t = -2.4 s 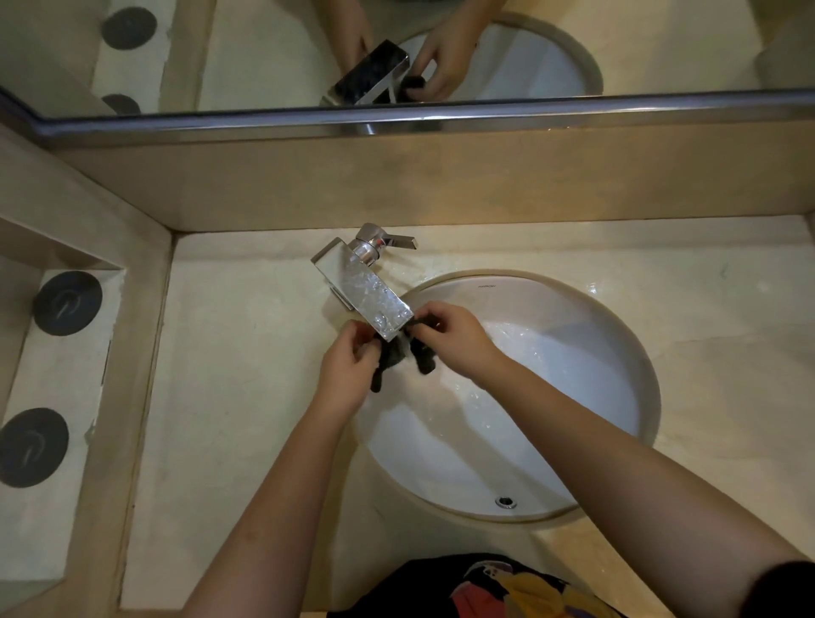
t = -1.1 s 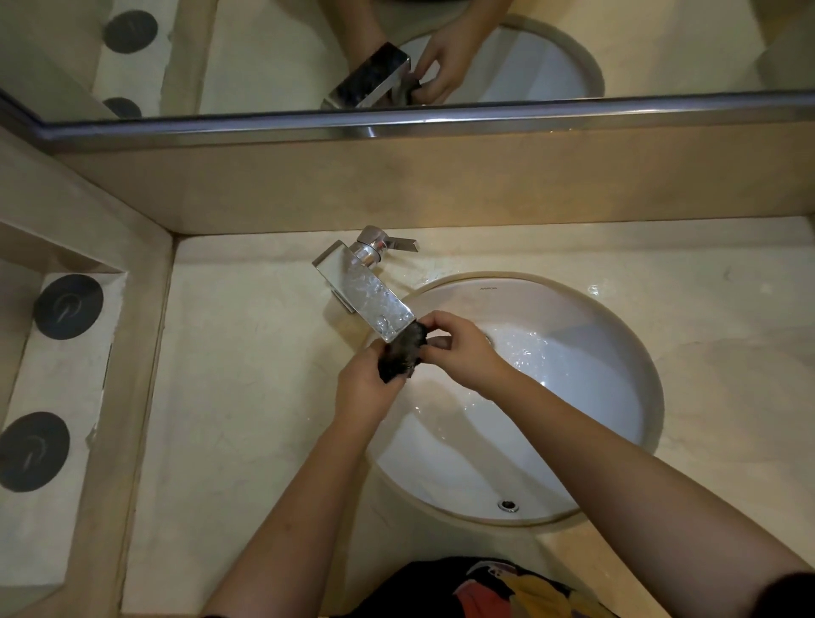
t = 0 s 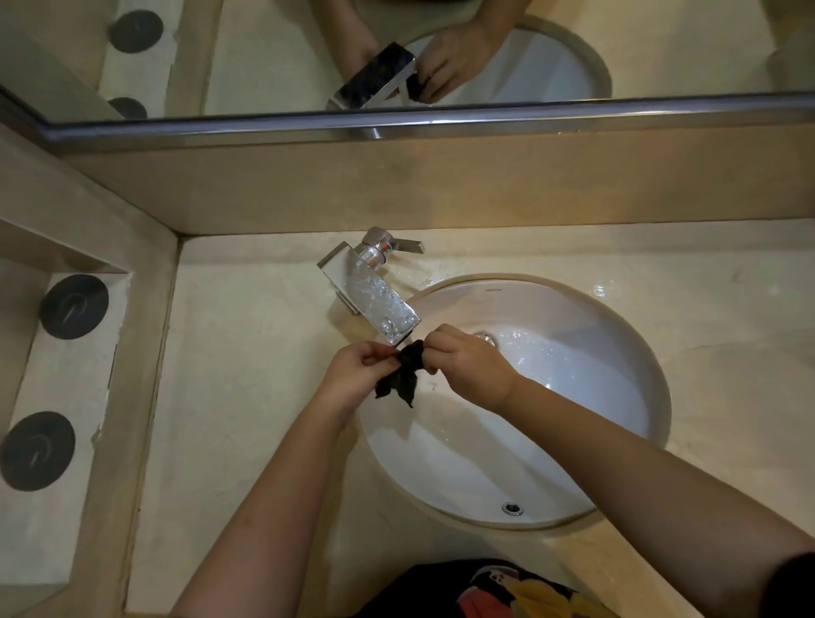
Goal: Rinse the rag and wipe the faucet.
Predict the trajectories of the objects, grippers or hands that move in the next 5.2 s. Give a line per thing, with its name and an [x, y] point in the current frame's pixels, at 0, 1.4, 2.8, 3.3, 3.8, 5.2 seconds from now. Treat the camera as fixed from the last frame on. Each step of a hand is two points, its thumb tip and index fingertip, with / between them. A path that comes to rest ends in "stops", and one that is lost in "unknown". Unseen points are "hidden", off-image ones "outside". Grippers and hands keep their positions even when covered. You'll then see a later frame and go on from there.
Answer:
dark green rag: [404, 370] [418, 348] [420, 340] [408, 372] [404, 366] [419, 358]
left hand: [396, 361]/[397, 356] [402, 369]/[392, 347] [384, 344]/[379, 342] [385, 356]/[390, 343] [383, 354]/[390, 358] [405, 338]/[410, 336]
right hand: [447, 352]/[432, 366] [441, 347]/[425, 334] [432, 330]/[425, 332] [416, 357]/[412, 356] [411, 371]/[414, 360] [415, 347]/[412, 334]

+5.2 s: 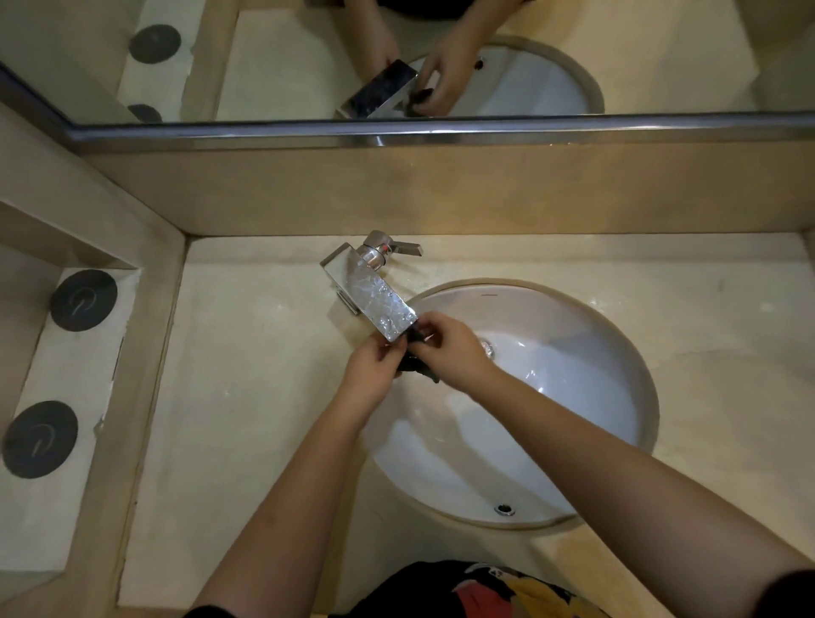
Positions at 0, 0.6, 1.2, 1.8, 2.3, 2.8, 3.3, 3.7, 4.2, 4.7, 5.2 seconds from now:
dark green rag: [415, 357] [410, 357] [401, 354] [400, 353] [422, 344] [404, 358] [400, 365] [394, 343] [432, 351] [397, 361] [401, 362]
left hand: [402, 336]/[407, 335] [390, 356]/[402, 344] [392, 344]/[399, 345] [377, 350]/[386, 342] [407, 351]/[414, 348] [385, 345]/[369, 318] [391, 367]/[395, 369] [390, 365]/[377, 326] [401, 345]/[400, 335] [389, 362]/[394, 351] [399, 363]/[399, 355]
right hand: [412, 346]/[409, 333] [436, 348]/[413, 339] [411, 358]/[413, 341] [404, 365]/[398, 343] [434, 350]/[434, 337] [418, 372]/[426, 346] [432, 358]/[421, 358] [418, 348]/[414, 335] [442, 355]/[436, 343] [414, 359]/[408, 349] [421, 348]/[410, 340]

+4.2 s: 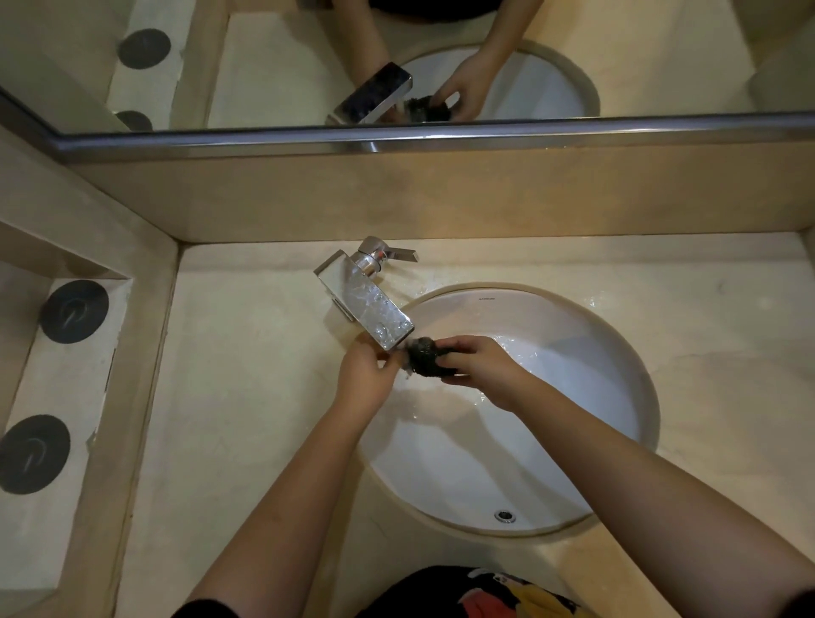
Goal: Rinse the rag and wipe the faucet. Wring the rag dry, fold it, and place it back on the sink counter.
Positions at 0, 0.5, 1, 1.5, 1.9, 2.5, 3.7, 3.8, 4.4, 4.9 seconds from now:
dark green rag: [429, 358] [394, 368] [398, 370] [415, 353] [416, 365] [410, 366] [394, 385] [391, 391] [506, 394] [523, 413]
chrome faucet lever handle: [401, 254] [401, 254] [401, 254] [401, 254] [401, 254] [401, 254] [402, 257] [397, 267] stops
left hand: [398, 352]/[396, 342] [386, 370]/[391, 359] [396, 370]/[397, 362] [397, 355]/[393, 350] [401, 359]/[396, 360] [394, 361]/[391, 357] [386, 387]/[375, 373] [385, 395]/[376, 370] [493, 378]/[505, 379] [520, 418]/[520, 393]
right hand: [439, 361]/[433, 349] [411, 367]/[405, 356] [419, 355]/[407, 347] [427, 361]/[424, 340] [431, 371]/[423, 355] [420, 381]/[432, 364] [434, 293]/[414, 257] [431, 299]/[407, 266] [512, 419]/[510, 415] [543, 413]/[523, 408]

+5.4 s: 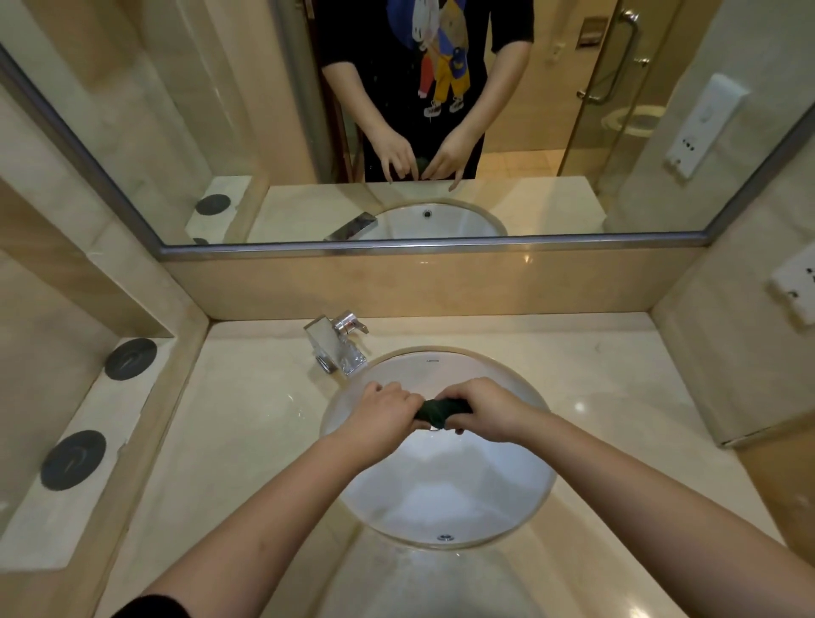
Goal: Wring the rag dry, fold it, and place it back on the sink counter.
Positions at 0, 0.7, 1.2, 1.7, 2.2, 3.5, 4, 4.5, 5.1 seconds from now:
dark green rag: [439, 412] [438, 422] [439, 430] [429, 426] [435, 415] [453, 433] [447, 431] [437, 422] [446, 424]
left hand: [428, 410]/[418, 401] [422, 432]/[422, 430] [412, 421]/[426, 407] [421, 433]/[432, 448] [434, 425]/[437, 410] [439, 432]/[431, 423] [440, 430]/[433, 425] [430, 405]/[434, 437] [435, 408]/[438, 425]
right hand: [449, 421]/[436, 417] [445, 426]/[432, 421] [445, 455]/[456, 445] [468, 397]/[450, 401] [439, 417]/[443, 407] [454, 444]/[467, 433] [447, 452]/[458, 453] [447, 424]/[471, 430] [446, 432]/[455, 446]

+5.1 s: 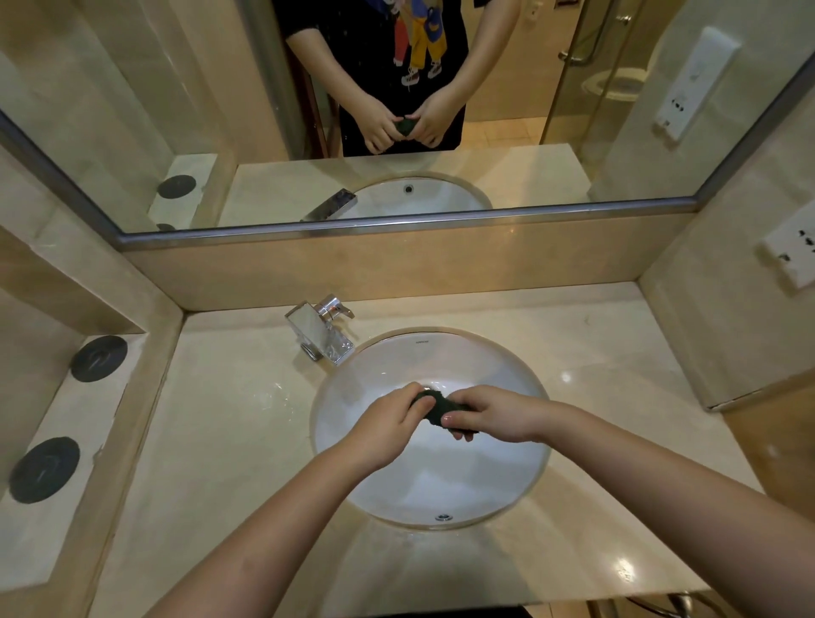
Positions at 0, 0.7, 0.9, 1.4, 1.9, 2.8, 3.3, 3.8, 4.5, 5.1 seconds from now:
dark green rag: [441, 409] [438, 396] [450, 390] [448, 374] [450, 385] [427, 353] [445, 355] [447, 349] [427, 339] [446, 356]
left hand: [429, 394]/[433, 411] [426, 371]/[437, 407] [438, 370]/[438, 399] [432, 350]/[434, 373] [449, 380]/[448, 378] [434, 322]/[436, 342] [429, 338]/[438, 356] [435, 302]/[449, 343] [429, 311]/[429, 343] [436, 330]/[447, 351]
right hand: [442, 418]/[452, 431] [440, 389]/[448, 411] [448, 350]/[459, 404] [457, 344]/[464, 379] [454, 335]/[476, 368] [444, 300]/[446, 353] [452, 302]/[456, 343] [459, 306]/[461, 342] [437, 294]/[434, 353] [458, 301]/[461, 352]

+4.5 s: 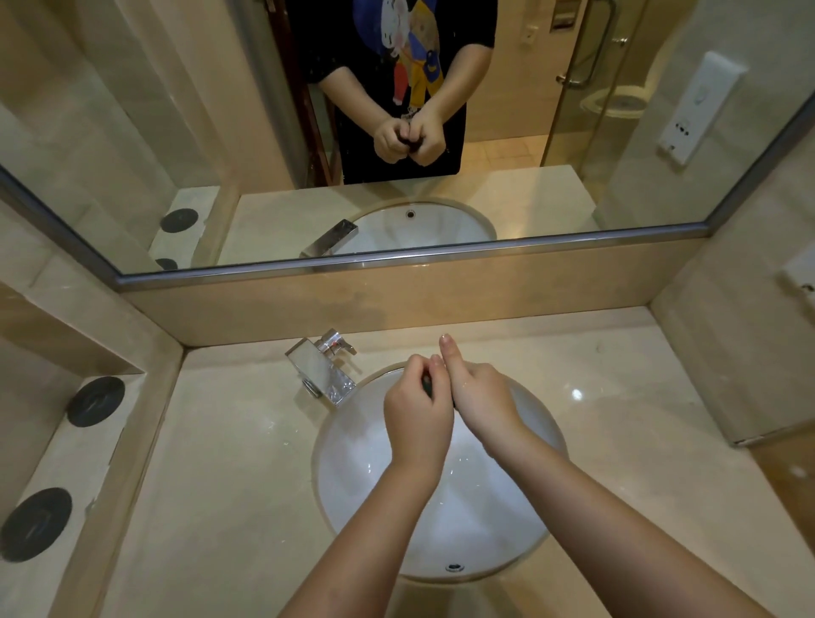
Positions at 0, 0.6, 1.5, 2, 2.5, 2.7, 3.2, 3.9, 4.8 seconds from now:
dark green rag: [432, 386] [452, 403] [451, 437] [437, 436] [442, 451] [446, 440] [441, 468] [433, 460] [391, 463]
left hand: [433, 356]/[433, 392] [441, 374]/[453, 397] [442, 435]/[434, 415] [425, 418]/[424, 454] [433, 435]/[441, 472] [426, 438]/[435, 430] [422, 457]/[417, 476] [421, 445]/[433, 482] [386, 430]/[383, 431]
right hand: [441, 338]/[440, 398] [463, 347]/[468, 399] [441, 420]/[445, 443] [447, 437]/[443, 436] [458, 456]/[452, 452] [455, 439]/[450, 439] [445, 487]/[444, 489] [447, 459]/[436, 441] [396, 443]/[393, 432]

